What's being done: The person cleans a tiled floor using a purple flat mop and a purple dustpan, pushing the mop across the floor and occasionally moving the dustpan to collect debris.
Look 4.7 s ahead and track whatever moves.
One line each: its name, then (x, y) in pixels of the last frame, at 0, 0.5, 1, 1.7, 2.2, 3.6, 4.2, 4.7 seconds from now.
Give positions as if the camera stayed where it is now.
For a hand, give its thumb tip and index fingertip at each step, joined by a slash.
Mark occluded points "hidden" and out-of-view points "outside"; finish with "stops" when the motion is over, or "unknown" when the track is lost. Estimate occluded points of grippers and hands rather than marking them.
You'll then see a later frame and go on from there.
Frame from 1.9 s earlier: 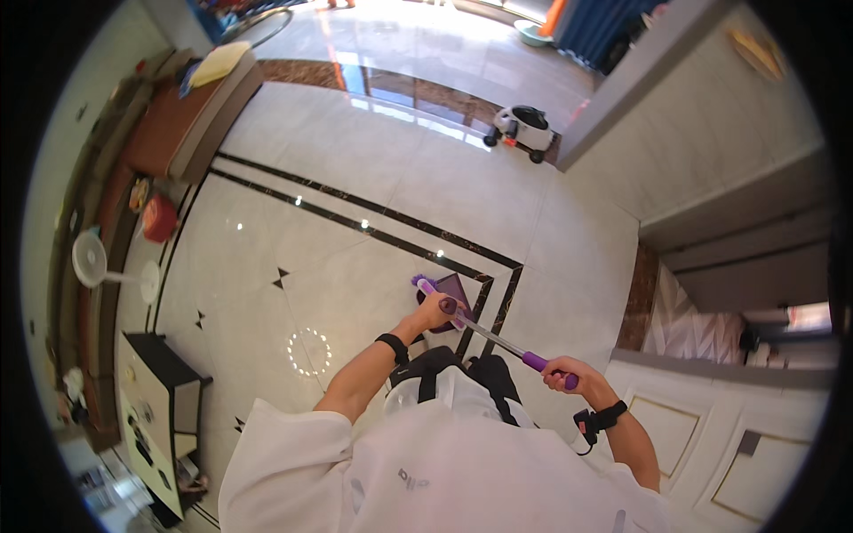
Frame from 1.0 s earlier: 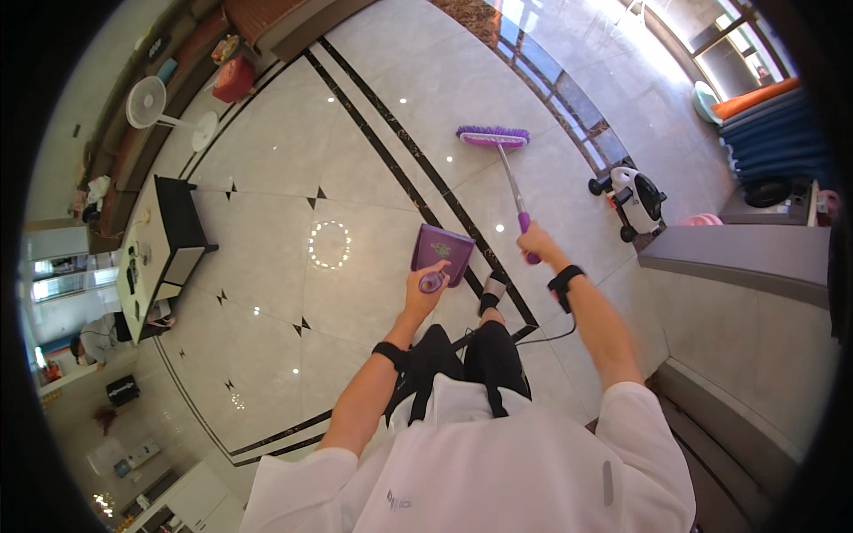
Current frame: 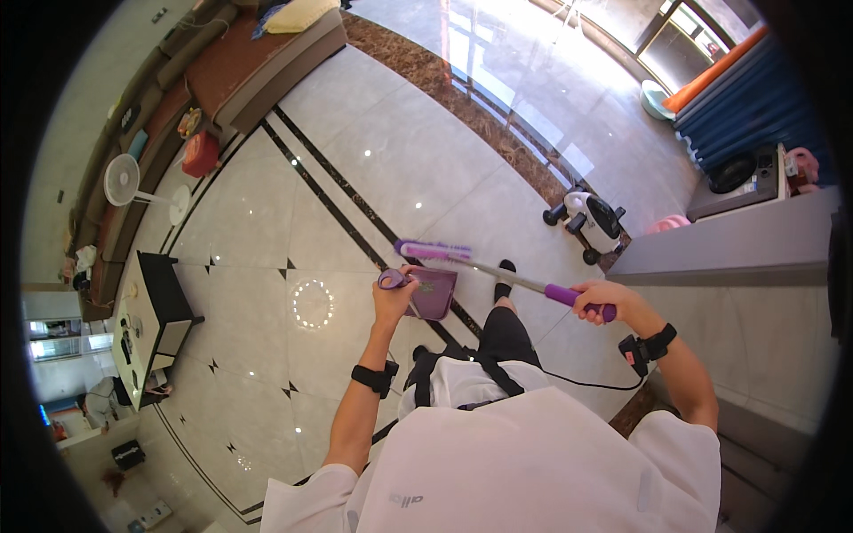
purple broom with metal handle: (504, 274) (554, 145) (539, 192) (466, 47) (423, 41) (280, 86) (318, 74) (239, 130)
purple long-handled dustpan: (428, 290) (517, 173) (484, 169) (413, 93) (392, 59) (309, 96) (315, 118) (268, 175)
left hand: (415, 284)/(412, 269) (523, 192)/(522, 180) (527, 168)/(527, 160) (427, 74)/(425, 72) (404, 62)/(401, 57) (324, 78)/(316, 80) (303, 89)/(302, 93) (247, 161)/(244, 166)
right hand: (576, 310)/(568, 301) (566, 194)/(568, 187) (595, 229)/(586, 224) (524, 49)/(517, 53) (450, 60)/(451, 55) (316, 66)/(311, 67) (326, 31)/(326, 41) (235, 74)/(236, 93)

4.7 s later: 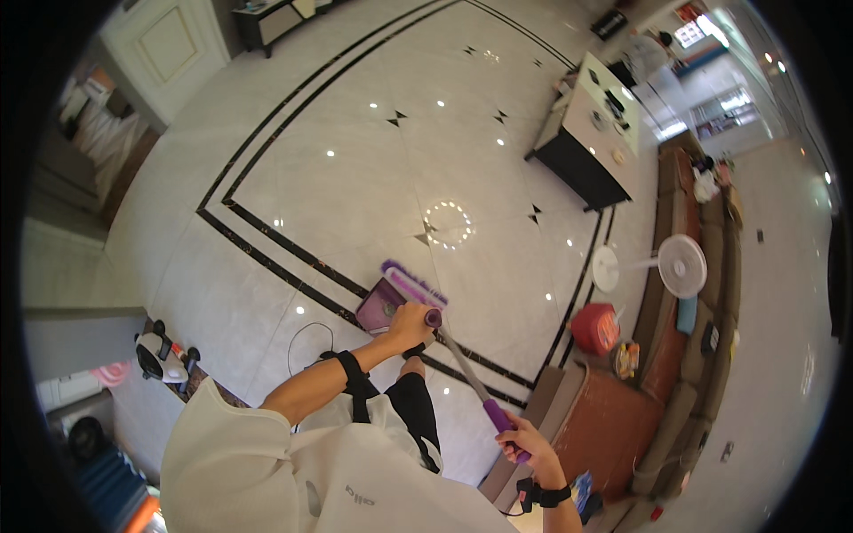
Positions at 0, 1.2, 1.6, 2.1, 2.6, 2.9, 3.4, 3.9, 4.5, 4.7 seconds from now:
purple broom with metal handle: (460, 360) (456, 252) (479, 126) (456, 88) (464, 84) (511, 73) (551, 85) (536, 88) (539, 30) (536, 14)
purple long-handled dustpan: (388, 308) (396, 232) (412, 149) (418, 88) (419, 86) (458, 72) (520, 71) (518, 61) (500, 28) (497, 16)
left hand: (432, 321)/(436, 314) (448, 221)/(442, 221) (417, 122)/(417, 117) (401, 89)/(400, 87) (414, 79)/(414, 78) (464, 63)/(463, 62) (521, 75)/(521, 72) (531, 73)/(532, 70) (507, 21)/(507, 21) (502, 12)/(502, 12)
right hand: (497, 439)/(495, 412) (529, 287)/(516, 283) (533, 158)/(520, 155) (458, 119)/(467, 115) (506, 99)/(501, 101) (559, 92)/(548, 95) (549, 103)/(550, 105) (554, 109)/(549, 111) (571, 41)/(569, 45) (564, 28)/(563, 30)

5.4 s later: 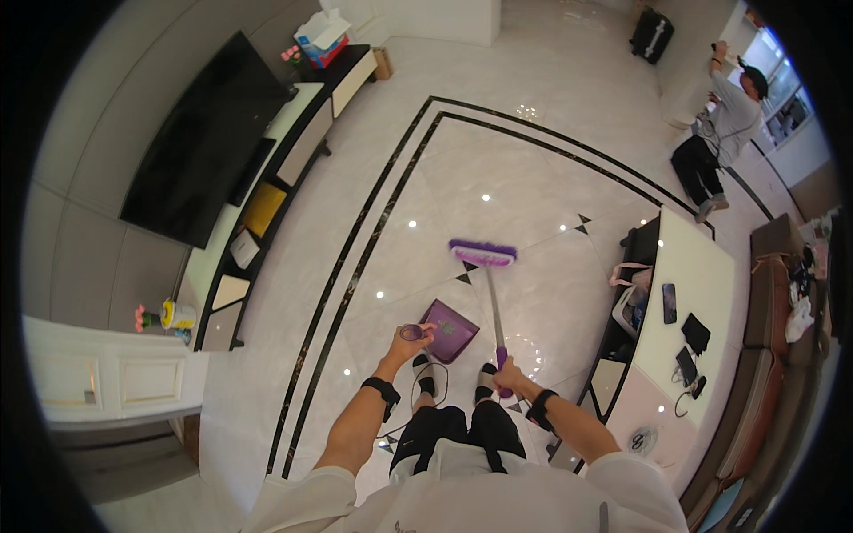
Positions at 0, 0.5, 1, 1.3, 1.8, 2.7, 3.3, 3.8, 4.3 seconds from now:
purple broom with metal handle: (494, 306) (463, 340) (601, 230) (618, 217) (559, 158) (680, 148) (674, 156) (686, 120) (746, 195)
purple long-handled dustpan: (444, 332) (430, 324) (514, 210) (553, 165) (540, 145) (633, 127) (656, 129) (668, 121) (717, 167)
left hand: (432, 339)/(435, 328) (438, 295)/(441, 287) (500, 191)/(506, 185) (530, 152)/(537, 151) (536, 143)/(542, 144) (625, 114)/(629, 115) (650, 125)/(653, 127) (678, 124)/(681, 127) (714, 160)/(717, 163)
right hand: (493, 378)/(508, 363) (518, 388)/(525, 383) (606, 281)/(609, 281) (589, 237)/(592, 239) (545, 182)/(550, 183) (677, 167)/(680, 169) (656, 157)/(654, 163) (693, 130)/(694, 134) (734, 191)/(734, 192)

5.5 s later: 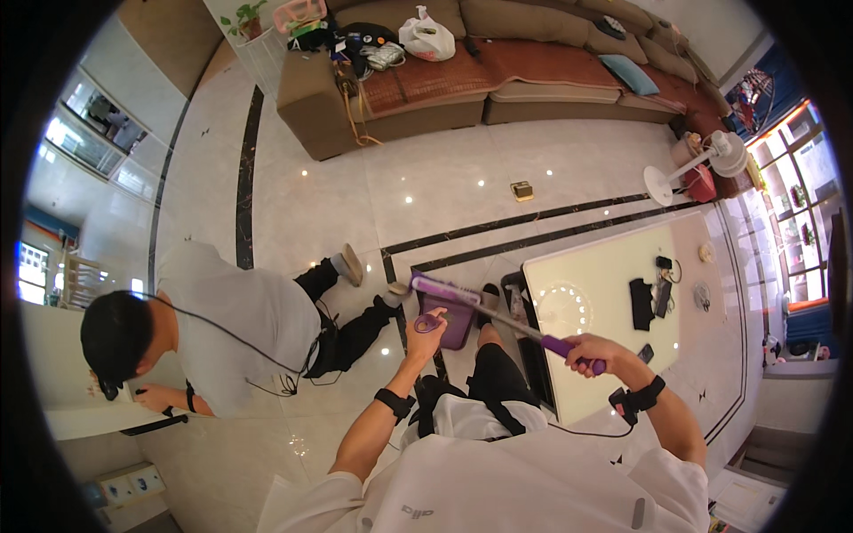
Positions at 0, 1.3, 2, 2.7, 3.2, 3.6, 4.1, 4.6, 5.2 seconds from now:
purple broom with metal handle: (504, 318) (418, 140) (400, 145) (309, 96) (246, 122) (258, 126) (225, 108) (212, 102) (186, 132)
purple long-handled dustpan: (445, 320) (380, 180) (377, 156) (312, 138) (252, 138) (241, 147) (218, 147) (188, 141) (171, 153)
left hand: (444, 321)/(443, 310) (402, 162)/(396, 159) (395, 149)/(387, 149) (302, 136)/(296, 137) (252, 144)/(248, 145) (246, 140)/(243, 141) (210, 145)/(209, 145) (184, 149)/(183, 146) (176, 144)/(176, 142)
right hand: (567, 363)/(559, 353) (476, 114)/(464, 126) (457, 123)/(441, 128) (350, 65)/(346, 71) (268, 125)/(268, 125) (284, 108)/(282, 113) (241, 73)/(245, 83) (228, 96)/(228, 98) (196, 103)/(201, 110)

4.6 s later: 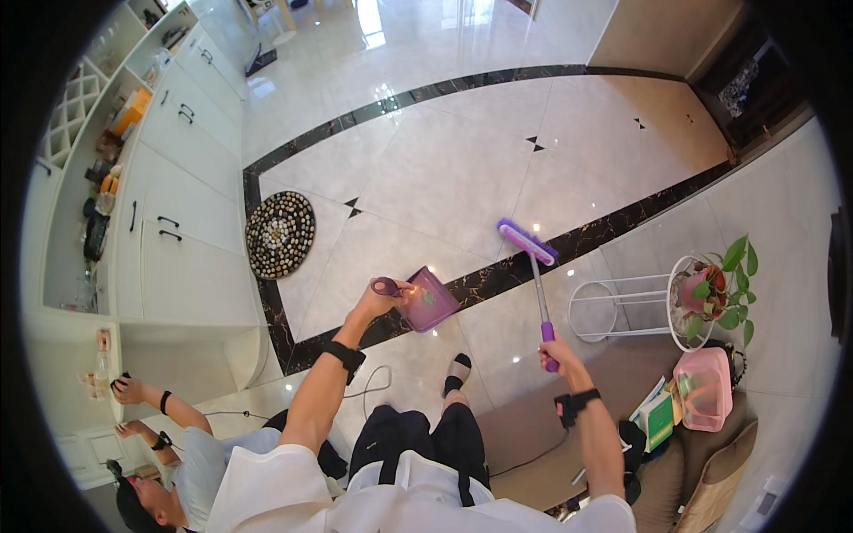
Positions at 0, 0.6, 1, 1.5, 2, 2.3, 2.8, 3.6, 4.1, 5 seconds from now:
purple broom with metal handle: (538, 286) (433, 309) (493, 219) (532, 167) (534, 159) (585, 118) (581, 107) (487, 28) (468, 50) (571, 24)
purple long-handled dustpan: (425, 298) (397, 256) (423, 210) (467, 151) (469, 130) (509, 102) (529, 83) (453, 50) (451, 50) (531, 18)
left hand: (404, 301)/(412, 293) (416, 265)/(423, 257) (429, 201)/(433, 194) (461, 162)/(465, 155) (471, 131)/(476, 124) (504, 100)/(508, 96) (527, 87)/(530, 84) (462, 47)/(458, 45) (452, 54)/(449, 52) (530, 20)/(531, 19)
right hand: (537, 353)/(540, 339) (480, 371)/(477, 356) (559, 270)/(550, 261) (542, 220)/(550, 206) (600, 187)/(586, 193) (631, 143)/(622, 146) (586, 134)/(587, 132) (536, 29)/(526, 34) (502, 61)/(496, 61) (597, 32)/(592, 38)

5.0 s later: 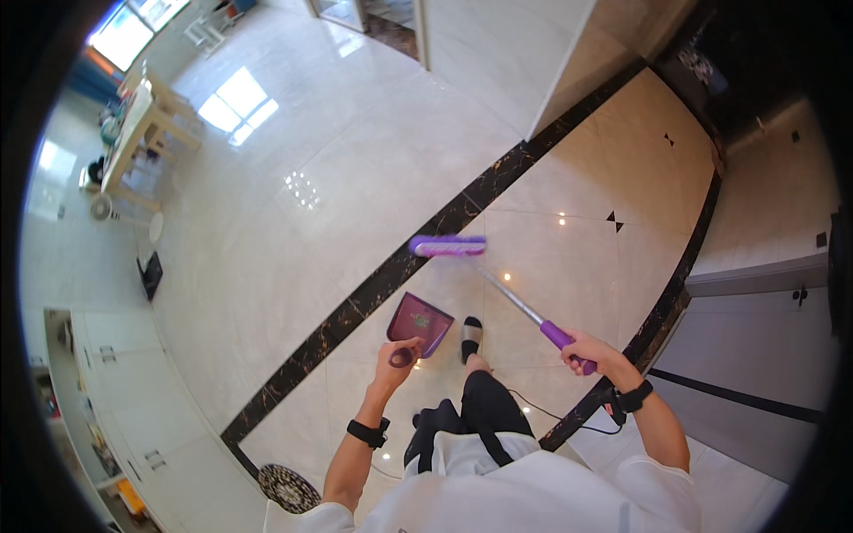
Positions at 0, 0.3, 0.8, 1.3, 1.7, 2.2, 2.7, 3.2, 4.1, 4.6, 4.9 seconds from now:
purple broom with metal handle: (507, 292) (549, 215) (482, 285) (487, 252) (526, 153) (451, 181) (398, 115) (376, 39) (320, 66) (237, 91) (234, 127)
purple long-handled dustpan: (418, 326) (456, 263) (434, 264) (418, 226) (421, 166) (406, 162) (354, 138) (338, 81) (299, 105) (247, 122) (243, 123)
left hand: (419, 351)/(420, 341) (450, 292)/(453, 285) (433, 276)/(439, 267) (406, 217)/(410, 211) (399, 171)/(404, 164) (394, 167)/(399, 161) (350, 125)/(351, 118) (333, 91)/(332, 87) (305, 85)/(303, 84) (252, 118)/(249, 122) (253, 121)/(250, 124)
right hand: (563, 357)/(552, 331) (543, 273)/(548, 262) (509, 361)/(508, 339) (538, 315)/(532, 302) (529, 199)/(532, 194) (471, 232)/(475, 225) (451, 117)/(450, 122) (402, 49)/(401, 49) (354, 26)/(355, 38) (264, 64)/(261, 71) (263, 112)/(259, 116)

